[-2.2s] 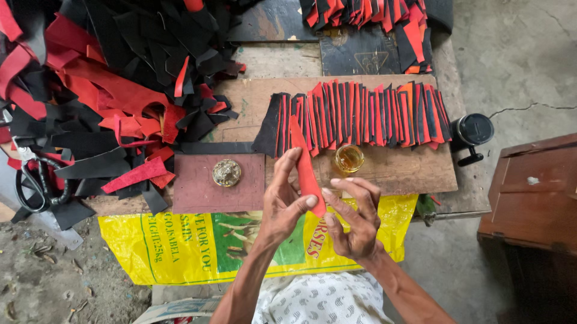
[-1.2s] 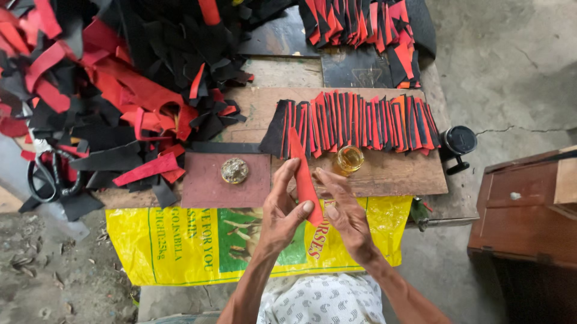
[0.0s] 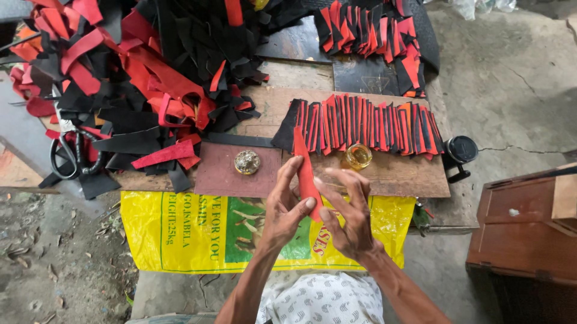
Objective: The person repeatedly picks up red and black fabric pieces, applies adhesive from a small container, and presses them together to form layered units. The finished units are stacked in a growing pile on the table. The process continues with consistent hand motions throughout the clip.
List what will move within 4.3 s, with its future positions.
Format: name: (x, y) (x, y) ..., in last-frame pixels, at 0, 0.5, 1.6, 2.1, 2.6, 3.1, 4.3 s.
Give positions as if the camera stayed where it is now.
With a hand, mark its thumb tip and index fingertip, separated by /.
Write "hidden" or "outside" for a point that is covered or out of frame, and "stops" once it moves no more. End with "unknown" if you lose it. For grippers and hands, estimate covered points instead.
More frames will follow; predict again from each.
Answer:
long tapered red fabric piece: (307, 177) (294, 167) (316, 185) (317, 183) (317, 176) (287, 135) (288, 129)
left hand: (314, 200)/(300, 158) (308, 189)/(285, 147) (307, 202)/(317, 168) (317, 190)/(317, 161) (321, 183)/(317, 153) (285, 141)/(291, 116) (287, 145)/(296, 133)
right hand: (322, 208)/(318, 181) (319, 213)/(319, 195) (339, 164)/(334, 137) (342, 172)/(346, 134) (334, 187)/(334, 155) (373, 181)/(369, 166) (426, 89)/(439, 68)

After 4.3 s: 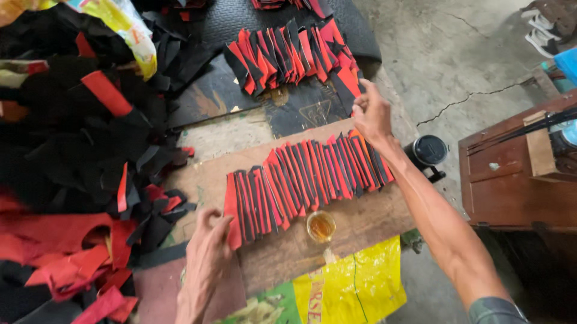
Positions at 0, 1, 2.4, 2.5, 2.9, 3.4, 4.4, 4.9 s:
narrow pointed black fabric piece: (343, 92) (365, 170) (256, 314) (256, 315) (261, 309) (286, 306) (282, 308) (269, 285)
left hand: (224, 236)/(229, 218) (262, 261)/(248, 234) (250, 308)/(246, 285) (251, 308)/(245, 285) (258, 304)/(250, 278) (285, 318)/(274, 270) (283, 315)/(270, 267) (273, 292)/(252, 252)
right hand: (357, 108)/(362, 82) (352, 173)/(355, 139) (331, 243)/(311, 235) (331, 240)/(311, 234) (329, 237)/(313, 232) (294, 290)/(288, 261) (294, 304)/(284, 272) (301, 321)/(287, 301)

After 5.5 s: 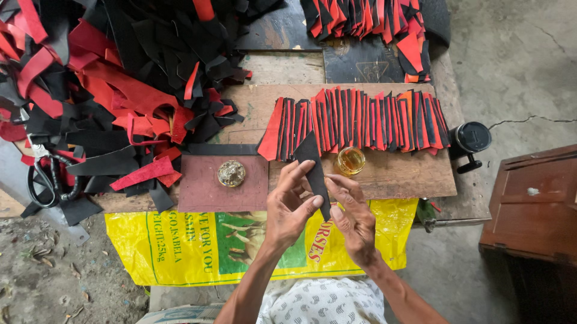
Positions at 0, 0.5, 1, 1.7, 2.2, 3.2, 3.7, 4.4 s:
narrow pointed black fabric piece: (314, 173) (310, 169) (304, 166) (307, 169) (287, 173) (284, 127) (275, 130) (275, 130)
triangular red fabric piece: (410, 50) (410, 50) (410, 50) (410, 50) (410, 50) (410, 50) (417, 51) (351, 180)
left hand: (322, 198)/(311, 163) (320, 194)/(307, 159) (316, 191)/(301, 156) (314, 191)/(304, 157) (285, 181)/(284, 153) (277, 144)/(280, 123) (270, 158)/(264, 143) (316, 174)/(330, 173)
right hand: (334, 210)/(327, 184) (334, 214)/(327, 192) (332, 212)/(327, 198) (333, 234)/(327, 218) (381, 173)/(376, 152) (451, 73)/(461, 52) (416, 67)/(437, 35) (378, 174)/(379, 163)

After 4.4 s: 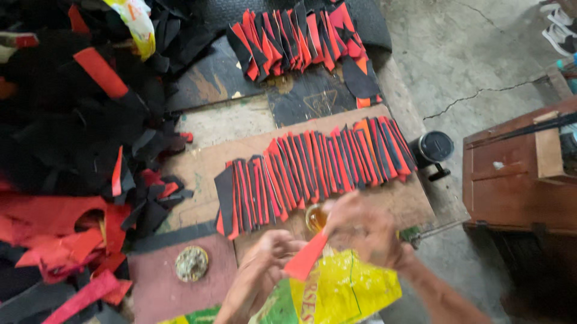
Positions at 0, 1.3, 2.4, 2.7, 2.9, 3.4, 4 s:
triangular red fabric piece: (307, 257) (272, 285) (292, 289) (290, 287) (287, 285) (283, 280) (276, 276)
left hand: (269, 250)/(286, 239) (271, 296)/(265, 266) (293, 301)/(286, 255) (291, 300)/(282, 253) (288, 300)/(278, 251) (283, 296)/(271, 246) (280, 292)/(257, 240)
right hand: (335, 239)/(333, 229) (335, 234)/(315, 229) (303, 276)/(294, 251) (302, 283)/(293, 256) (306, 291)/(296, 275) (302, 299)/(290, 274) (324, 303)/(305, 293)

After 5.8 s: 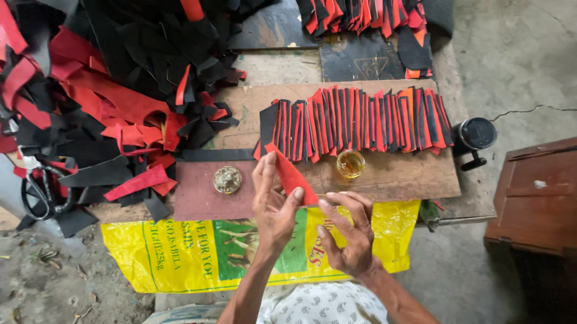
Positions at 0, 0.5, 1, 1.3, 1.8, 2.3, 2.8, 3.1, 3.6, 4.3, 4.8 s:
triangular red fabric piece: (291, 178) (262, 135) (267, 139) (262, 137) stops
wide curved black fabric piece: (412, 50) (412, 50) (412, 50) (412, 50) (423, 49) (331, 143) (292, 179) (290, 182) (302, 183) (333, 196) (330, 193)
left hand: (301, 187)/(272, 152) (257, 142)/(261, 124) (265, 152)/(266, 129) (262, 148)/(265, 133) (264, 157)/(262, 143) (333, 169)/(326, 152) (297, 195)/(290, 176) (298, 201)/(291, 178) (305, 206)/(300, 174) (333, 222)/(333, 181) (332, 218)/(331, 176)
right hand: (322, 226)/(323, 203) (349, 205)/(350, 188) (436, 123)/(443, 109) (437, 68)/(458, 40) (428, 67)/(451, 40) (355, 175)/(368, 139) (366, 187)/(351, 169) (374, 180)/(357, 173) (366, 181)/(353, 171) (349, 180)/(351, 154) (347, 188)/(347, 165)

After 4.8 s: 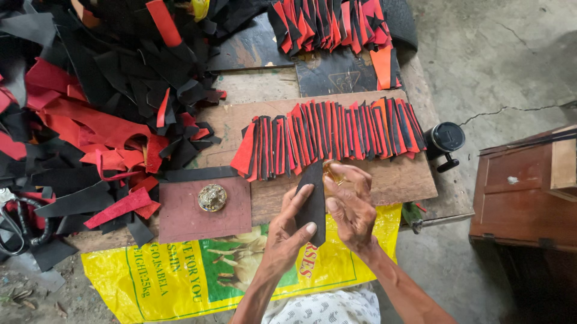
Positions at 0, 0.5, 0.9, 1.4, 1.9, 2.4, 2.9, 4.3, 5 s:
wide curved black fabric piece: (311, 204) (305, 197) (300, 189) (294, 186) (293, 185) (313, 200) (285, 185) (249, 147) (249, 147)
orange fabric piece: (382, 66) (382, 66) (382, 66) (382, 66) (382, 66) (382, 66) (382, 66) (389, 63) (368, 92)
left hand: (316, 228)/(313, 187) (312, 220)/(304, 180) (310, 214)/(296, 175) (304, 208)/(286, 168) (302, 208)/(285, 168) (319, 226)/(311, 184) (295, 203)/(274, 167) (246, 172)/(245, 155) (289, 177)/(291, 158)
right hand: (328, 198)/(326, 176) (331, 207)/(323, 193) (327, 213)/(320, 195) (323, 222)/(319, 210) (336, 220)/(322, 204) (333, 186)/(325, 154) (316, 234)/(307, 206) (388, 82)/(414, 49) (396, 107)/(404, 88)

